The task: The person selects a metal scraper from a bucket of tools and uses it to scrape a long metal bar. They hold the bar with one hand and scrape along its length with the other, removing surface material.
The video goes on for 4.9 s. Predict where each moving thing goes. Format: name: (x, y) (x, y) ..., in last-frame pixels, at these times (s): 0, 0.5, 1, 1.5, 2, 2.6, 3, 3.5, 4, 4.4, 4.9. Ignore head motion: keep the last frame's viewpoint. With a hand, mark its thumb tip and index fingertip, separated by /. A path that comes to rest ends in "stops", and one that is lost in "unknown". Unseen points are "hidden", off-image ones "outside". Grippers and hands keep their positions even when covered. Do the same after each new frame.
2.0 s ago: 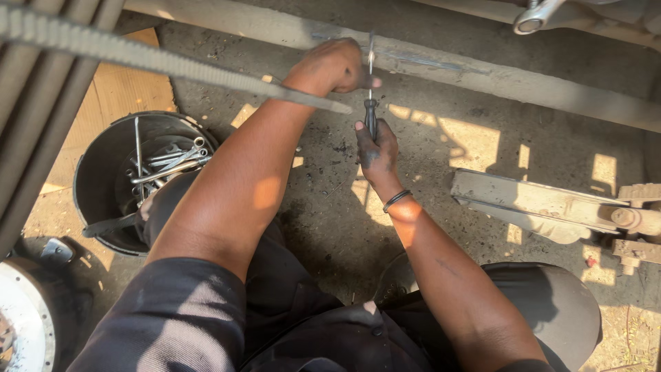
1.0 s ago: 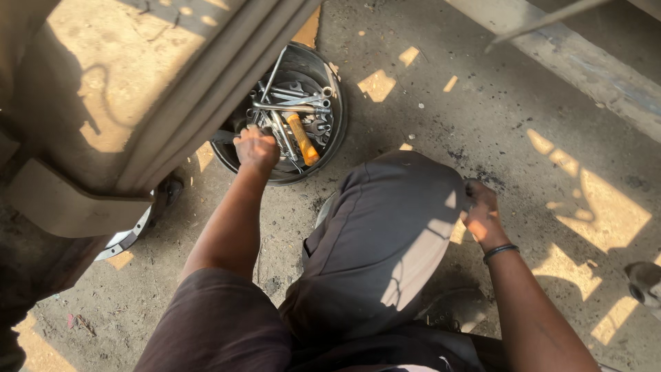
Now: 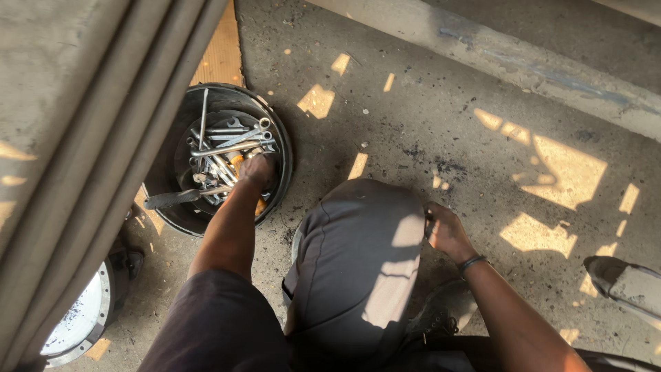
thin flat metal scraper blade: hidden hidden hidden hidden (516, 94) (503, 97) (493, 82) (516, 94) (530, 98) (618, 116) (599, 108)
left hand: (267, 167)/(272, 166) (262, 170)/(262, 169) (273, 161)/(269, 170) (260, 135)/(266, 129) (484, 84)/(488, 75) (481, 104)/(471, 107) (447, 99)/(472, 32) (454, 112)/(477, 36) (451, 109)/(474, 31) (443, 105)/(465, 25) (453, 105)/(470, 24)
right hand: (430, 201)/(422, 202) (423, 229)/(414, 210) (412, 223)/(407, 205) (420, 166)/(411, 173) (517, 106)/(492, 97) (498, 102)/(489, 105) (490, 91)/(476, 103) (531, 109)/(512, 101) (526, 112)/(534, 106) (622, 119)/(602, 127) (590, 115)/(582, 118)

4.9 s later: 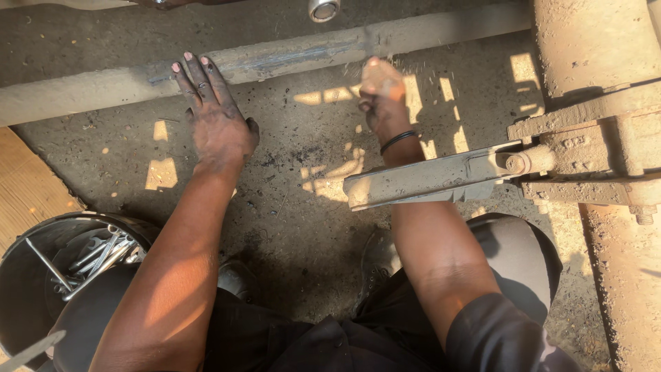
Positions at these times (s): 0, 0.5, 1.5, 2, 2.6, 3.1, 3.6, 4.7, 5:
thin flat metal scraper blade: (370, 49) (355, 50) (389, 49) (374, 54) (302, 68) (369, 52) (295, 71) (303, 71) (376, 56)
right hand: (369, 58)/(365, 65) (359, 55)/(359, 71) (391, 55)/(385, 67) (383, 59)/(379, 70) (311, 81)/(313, 81) (371, 61)/(368, 53) (311, 80)/(303, 86) (321, 75)/(310, 76) (364, 64)/(360, 61)

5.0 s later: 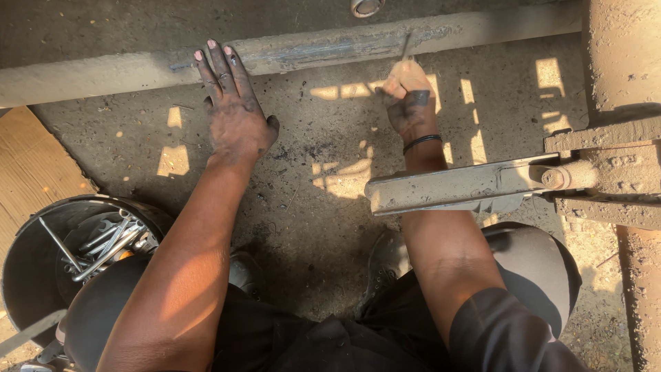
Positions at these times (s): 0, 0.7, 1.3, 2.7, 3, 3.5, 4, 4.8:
thin flat metal scraper blade: (405, 51) (379, 57) (399, 51) (283, 78) (363, 49) (367, 44) (429, 45) (441, 39)
right hand: (392, 59)/(387, 56) (377, 69)/(378, 75) (401, 64)/(398, 59) (292, 89)/(288, 98) (380, 60)/(362, 65) (349, 63)/(353, 67) (424, 58)/(417, 62) (436, 48)/(428, 50)

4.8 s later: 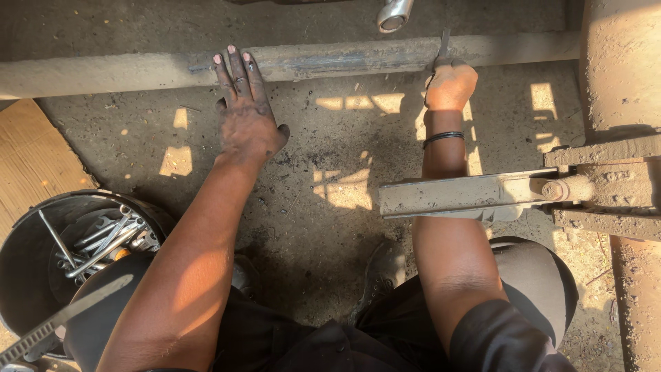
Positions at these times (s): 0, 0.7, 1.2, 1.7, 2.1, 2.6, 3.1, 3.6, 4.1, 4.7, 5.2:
thin flat metal scraper blade: (443, 50) (429, 51) (420, 52) (446, 49) (430, 53) (439, 49) (318, 69) (236, 73) hidden hidden (201, 62)
left hand: (288, 129)/(245, 52) (291, 131)/(244, 53) (291, 129)/(244, 51) (290, 131)/(241, 52) (288, 131)/(240, 51) (290, 131)/(243, 50) (286, 132)/(245, 54) (211, 115)/(154, 57) (206, 119)/(164, 64) (233, 118)/(194, 64) (223, 114)/(203, 67)
right hand: (438, 58)/(430, 60) (405, 49)/(401, 70) (424, 56)/(418, 60) (444, 58)/(436, 64) (425, 55)/(418, 58) (432, 57)/(427, 59) (323, 78)/(321, 87) (252, 105)/(250, 86) (201, 80)/(199, 73) (229, 66)/(224, 59) (229, 86)/(223, 77)

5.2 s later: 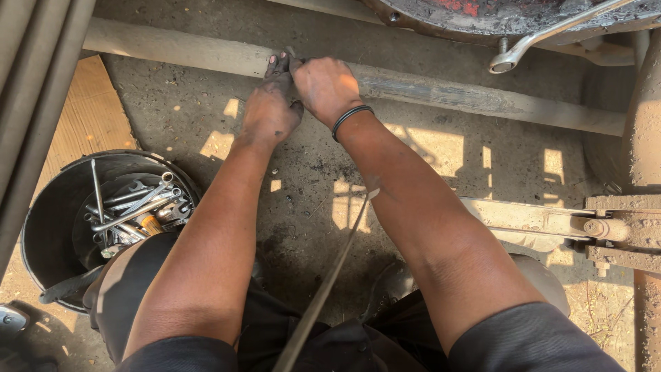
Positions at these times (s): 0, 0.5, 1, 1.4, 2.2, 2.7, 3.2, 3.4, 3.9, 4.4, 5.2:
left hand: (298, 106)/(293, 61) (304, 106)/(293, 67) (301, 110)/(291, 63) (304, 106)/(287, 64) (344, 113)/(330, 69) (342, 114)/(330, 69) (338, 117)/(331, 68) (341, 116)/(331, 69) (339, 117)/(330, 67) (343, 121)/(332, 68) (345, 121)/(332, 69)
right hand: (311, 83)/(306, 74) (372, 64)/(371, 62) (323, 76)/(321, 72) (389, 84)/(383, 75) (380, 91)/(379, 84) (417, 80)/(418, 79) (399, 87)/(403, 81) (428, 80)/(432, 80) (400, 87)/(400, 83) (392, 81)/(391, 78) (439, 93)/(440, 84)

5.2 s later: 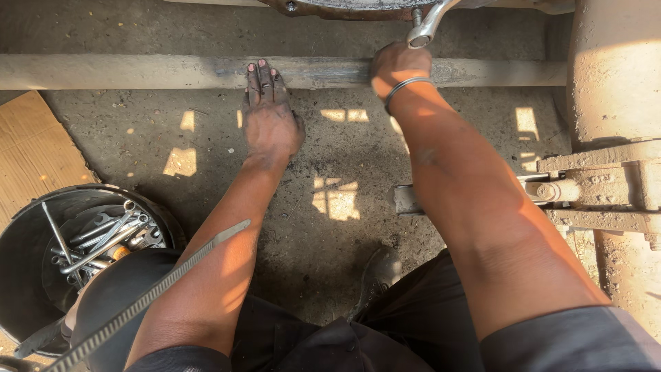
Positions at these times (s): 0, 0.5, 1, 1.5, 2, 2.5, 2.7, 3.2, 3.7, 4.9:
thin flat metal scraper blade: hidden hidden (315, 57) (267, 64) (260, 64) (252, 64) (311, 61) (315, 64) (332, 62) (363, 73)
left hand: (296, 120)/(271, 69) (295, 121)/(269, 69) (335, 101)/(330, 99) (278, 90)/(272, 93) (267, 84)/(265, 91) (260, 79)/(261, 78) (327, 83)/(325, 82) (326, 84)/(330, 78) (334, 89)/(333, 92) (371, 90)/(366, 92)
right hand: (388, 75)/(388, 65) (390, 72)/(398, 68) (324, 70)/(324, 70) (337, 81)/(333, 76) (378, 35)/(385, 33) (372, 29)/(380, 29) (368, 33)/(377, 34) (377, 21)/(385, 14) (398, 17)/(409, 14) (431, 5)/outside

